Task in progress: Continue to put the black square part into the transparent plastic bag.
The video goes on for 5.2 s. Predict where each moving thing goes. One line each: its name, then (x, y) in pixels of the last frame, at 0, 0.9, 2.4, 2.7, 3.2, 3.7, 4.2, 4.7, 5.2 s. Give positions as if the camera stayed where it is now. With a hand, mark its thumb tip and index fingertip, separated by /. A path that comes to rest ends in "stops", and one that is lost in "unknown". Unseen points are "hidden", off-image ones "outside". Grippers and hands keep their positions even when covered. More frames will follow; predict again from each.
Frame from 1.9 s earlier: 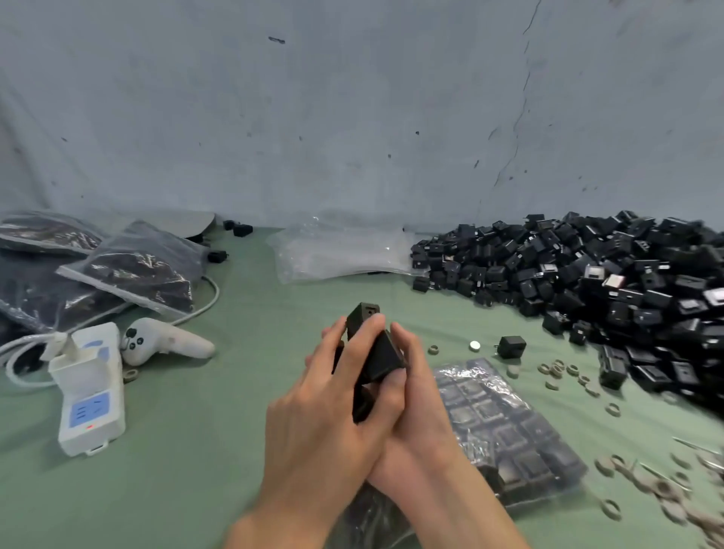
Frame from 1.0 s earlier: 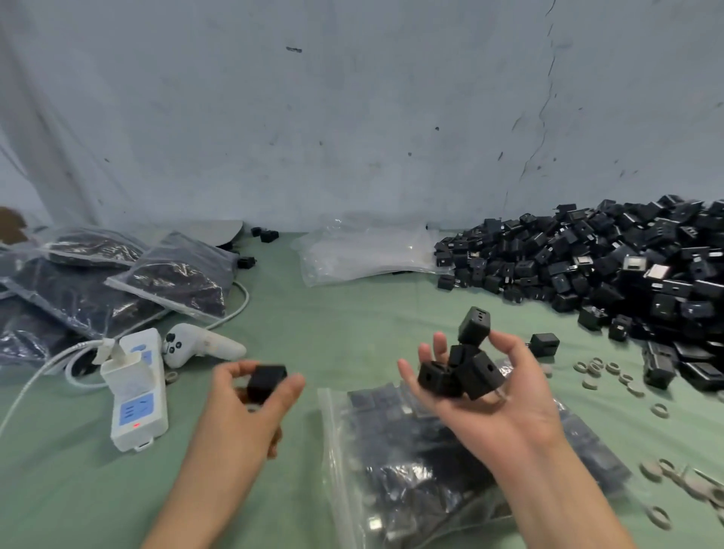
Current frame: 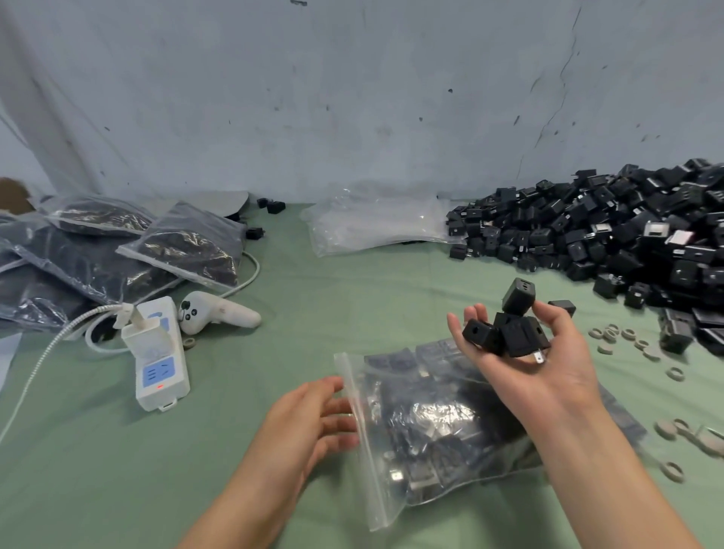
transparent zip bag of black parts: (464, 419) (464, 419) (474, 420) (473, 423) (468, 418) (464, 429) (464, 429) (482, 417) (494, 419)
black square plug part: (518, 297) (497, 293) (370, 382) hidden hidden hidden hidden hidden hidden
black square plug part: (481, 334) (466, 339) (491, 342) (490, 340) (497, 341) (467, 345) (352, 337) (370, 391) hidden
black square plug part: (505, 324) (485, 323) (511, 323) (511, 321) (517, 321) (478, 323) (458, 327) (555, 330) (562, 339)
black square plug part: (524, 336) (508, 335) (537, 338) (536, 337) (544, 336) (517, 339) (479, 347) (574, 353) (582, 363)
left hand: (338, 391)/(353, 387) (326, 356)/(317, 363) (377, 382)/(384, 387) (392, 381)/(384, 393) (368, 375)/(376, 381) (336, 329)/(333, 320) (357, 336)/(343, 312) (380, 392)/(374, 383) (397, 367)/(396, 382)
right hand: (523, 294)/(494, 298) (500, 294)/(479, 293) (521, 305)/(506, 302) (522, 304)/(508, 300) (528, 303)/(515, 302) (503, 303)/(483, 300) (476, 311)/(458, 298) (580, 313)/(556, 295) (591, 320)/(563, 302)

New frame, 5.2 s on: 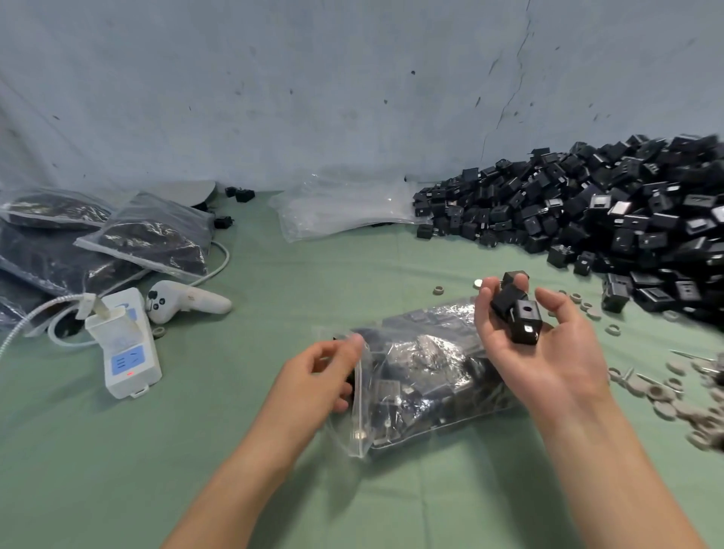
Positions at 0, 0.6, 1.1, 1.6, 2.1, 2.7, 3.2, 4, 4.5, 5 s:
transparent zip bag of black parts: (447, 376) (440, 375) (435, 374) (433, 374) (435, 376) (428, 381) (428, 381) (431, 375) (429, 380) (426, 384)
black square plug part: (508, 301) (512, 300) (505, 299) (498, 301) (499, 300) (456, 287) (354, 330) hidden hidden hidden
black square plug part: (525, 321) (528, 320) (520, 321) (515, 320) (514, 320) (472, 312) (379, 359) (474, 319) (477, 319) (448, 303)
left hand: (359, 336)/(361, 351) (326, 361)/(334, 359) (330, 367)/(336, 363) (326, 357)/(335, 356) (337, 350)/(344, 356) (299, 302)/(305, 297) (350, 320)/(353, 305) (348, 352)/(347, 365) (336, 351)/(351, 359) (285, 328)/(294, 336)
right hand: (530, 281)/(510, 268) (530, 281)/(510, 270) (523, 284)/(509, 271) (519, 284)/(507, 276) (517, 285)/(506, 273) (459, 268)/(447, 264) (360, 298)/(338, 280) (474, 286)/(456, 275) (476, 287)/(459, 274) (446, 296)/(436, 260)

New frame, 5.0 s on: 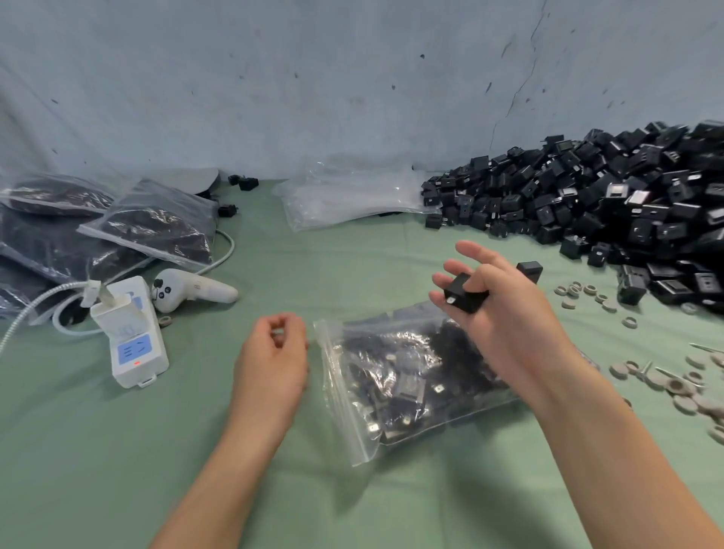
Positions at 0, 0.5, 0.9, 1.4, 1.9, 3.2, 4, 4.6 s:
transparent zip bag of black parts: (441, 376) (441, 376) (441, 376) (466, 354) (447, 372) (458, 370) stops
black square plug part: (465, 293) (358, 302) (298, 358) hidden hidden hidden hidden hidden
left hand: (295, 317)/(304, 326) (358, 308)/(374, 300) (287, 356)/(300, 349) (337, 354)/(367, 366) (351, 346)/(370, 352) (348, 345)/(364, 343) (367, 341)/(382, 340) (368, 338)/(388, 335)
right hand: (463, 286)/(452, 249) (363, 305)/(328, 263) (424, 258)/(405, 228) (347, 338)/(312, 325) (455, 275)/(425, 247) (391, 336)/(384, 317) (392, 336)/(381, 323) (394, 336)/(379, 323)

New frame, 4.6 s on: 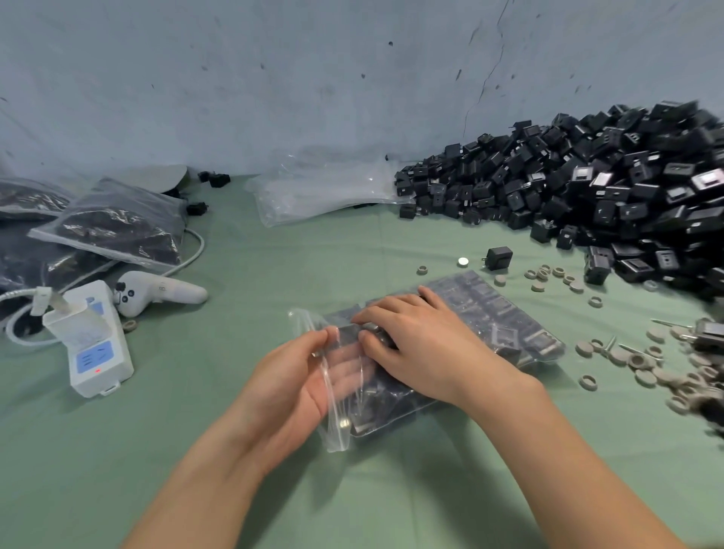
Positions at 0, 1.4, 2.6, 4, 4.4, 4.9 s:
transparent zip bag of black parts: (430, 360) (463, 352) stops
black square plug part: (498, 258) (498, 258) (498, 258) (508, 248) (412, 185) (268, 316)
black square plug part: hidden hidden hidden (553, 278) (530, 269) (463, 267)
handful of black square plug parts: hidden hidden (482, 198) (589, 279) (565, 268) (494, 260)
left hand: (337, 332)/(359, 327) (495, 214)/(471, 175) (496, 205)/(491, 198) (534, 252)/(521, 231) (458, 180)/(449, 176) (280, 323)/(281, 297)
right hand: (363, 328)/(350, 316) (585, 256)/(576, 238) (573, 257)/(572, 239) (612, 262)/(607, 244) (587, 251)/(574, 236) (503, 236)/(484, 227)

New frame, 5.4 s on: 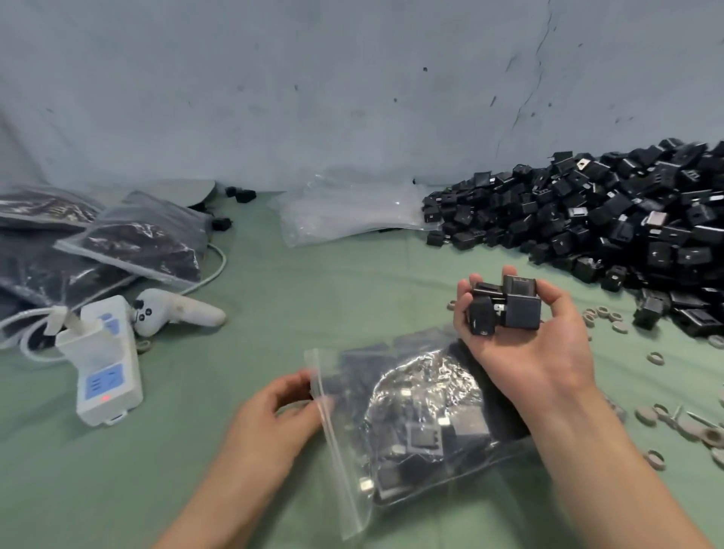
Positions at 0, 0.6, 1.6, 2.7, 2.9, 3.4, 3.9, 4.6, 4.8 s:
black square plug part: (482, 316) (474, 313) (396, 340) (299, 388) (299, 391) hidden hidden hidden hidden
handful of black square plug parts: (514, 303) (506, 301) (424, 320) (536, 305) (531, 306) (510, 309) (498, 310) stops
left hand: (338, 405)/(337, 386) (309, 354)/(333, 359) (423, 352)/(395, 322) (296, 379)/(307, 383) (295, 375)/(315, 383) (325, 382)/(342, 385) (329, 371)/(351, 378) (330, 364)/(344, 372) (341, 364)/(342, 368)
right hand: (523, 278)/(500, 266) (514, 276)/(492, 264) (432, 291)/(406, 282) (539, 262)/(532, 270) (531, 262)/(525, 277) (519, 255)/(506, 278) (504, 257)/(494, 279) stops

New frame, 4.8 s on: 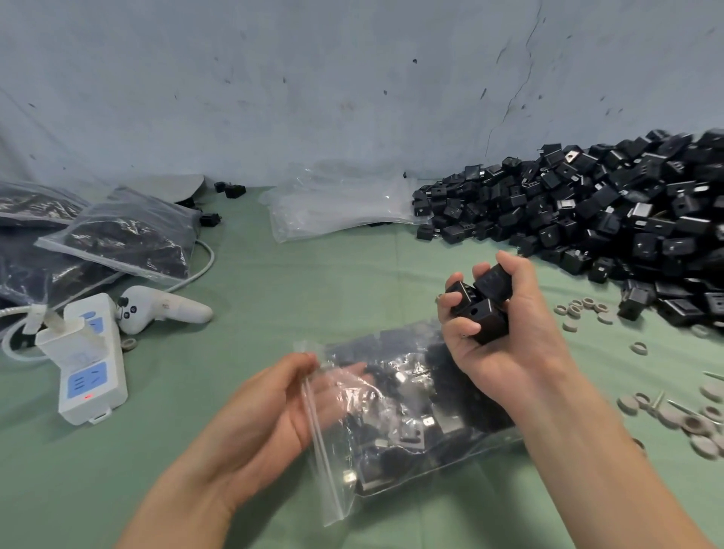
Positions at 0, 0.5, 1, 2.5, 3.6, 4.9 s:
transparent zip bag of black parts: (424, 405) (424, 406) (431, 409) (452, 393) (424, 406) (436, 398)
handful of black square plug parts: (480, 304) (475, 307) (447, 313) (390, 312) (403, 294) (479, 282)
left hand: (326, 358)/(328, 362) (325, 356)/(326, 367) (320, 351)/(320, 361) (333, 335)/(369, 342) (241, 355)/(247, 351) (328, 353)/(335, 358)
right hand: (485, 252)/(477, 274) (476, 255)/(469, 275) (438, 258)/(431, 282) (350, 296)/(354, 315) (364, 277)/(357, 282) (455, 271)/(440, 264)

